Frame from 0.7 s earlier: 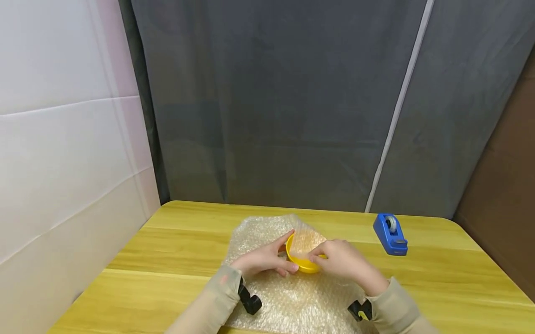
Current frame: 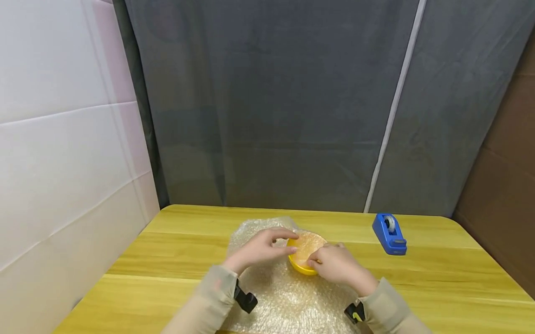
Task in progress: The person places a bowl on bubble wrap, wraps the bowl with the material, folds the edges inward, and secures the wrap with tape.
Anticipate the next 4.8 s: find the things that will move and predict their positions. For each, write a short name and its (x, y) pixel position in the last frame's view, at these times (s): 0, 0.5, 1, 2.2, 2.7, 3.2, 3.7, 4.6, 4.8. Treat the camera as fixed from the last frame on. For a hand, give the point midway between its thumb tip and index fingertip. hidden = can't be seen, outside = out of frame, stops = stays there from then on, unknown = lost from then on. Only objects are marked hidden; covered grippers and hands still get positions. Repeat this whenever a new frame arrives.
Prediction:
clear bubble wrap sheet: (293, 283) (294, 289) (296, 288) (293, 288) (290, 288) (281, 281) (267, 269) (268, 266) (267, 264)
left hand: (285, 243) (295, 274) (293, 273) (293, 273) (291, 263) (300, 246) (323, 293) (315, 282) (310, 273)
right hand: (296, 264) (296, 264) (304, 249) (324, 260) (322, 256) (319, 253) (314, 250) (315, 247) (311, 252)

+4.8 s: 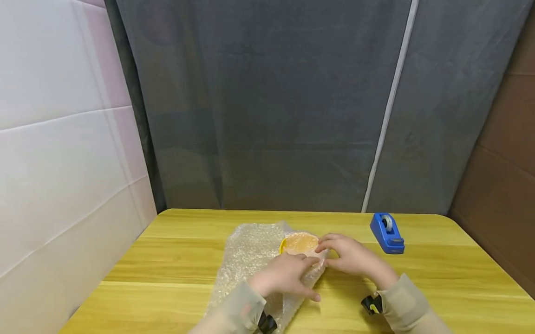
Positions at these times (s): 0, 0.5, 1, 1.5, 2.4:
clear bubble wrap sheet: (264, 269) (265, 270) (273, 281) (270, 280) hidden
left hand: (308, 277) (309, 276) (267, 223) (237, 231) unknown
right hand: (309, 255) (308, 264) (306, 269) (305, 271) unknown

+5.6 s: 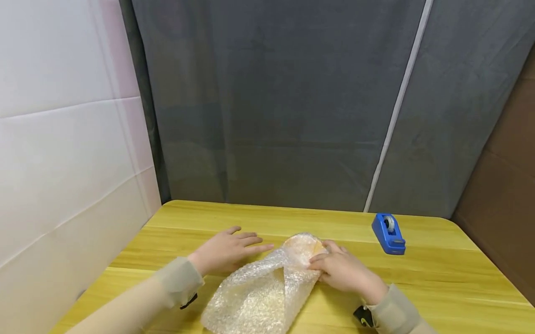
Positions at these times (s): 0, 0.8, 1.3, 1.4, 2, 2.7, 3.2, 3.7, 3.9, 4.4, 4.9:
clear bubble wrap sheet: (272, 283) (283, 283) (289, 277) (291, 276) (294, 271) (299, 253) (301, 246) (304, 246) stops
left hand: (249, 252) (276, 266) (282, 265) (284, 265) (283, 260) (278, 253) (279, 241) (283, 239) (286, 239) (290, 260) (290, 261)
right hand: (302, 270) (300, 270) (301, 269) (301, 269) (297, 272) (297, 250) (299, 242) (299, 243) (299, 244) (296, 246) (328, 210)

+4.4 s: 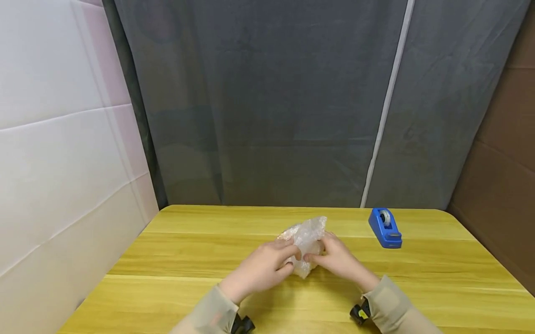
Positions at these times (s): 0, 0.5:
right hand: (292, 244) (321, 207)

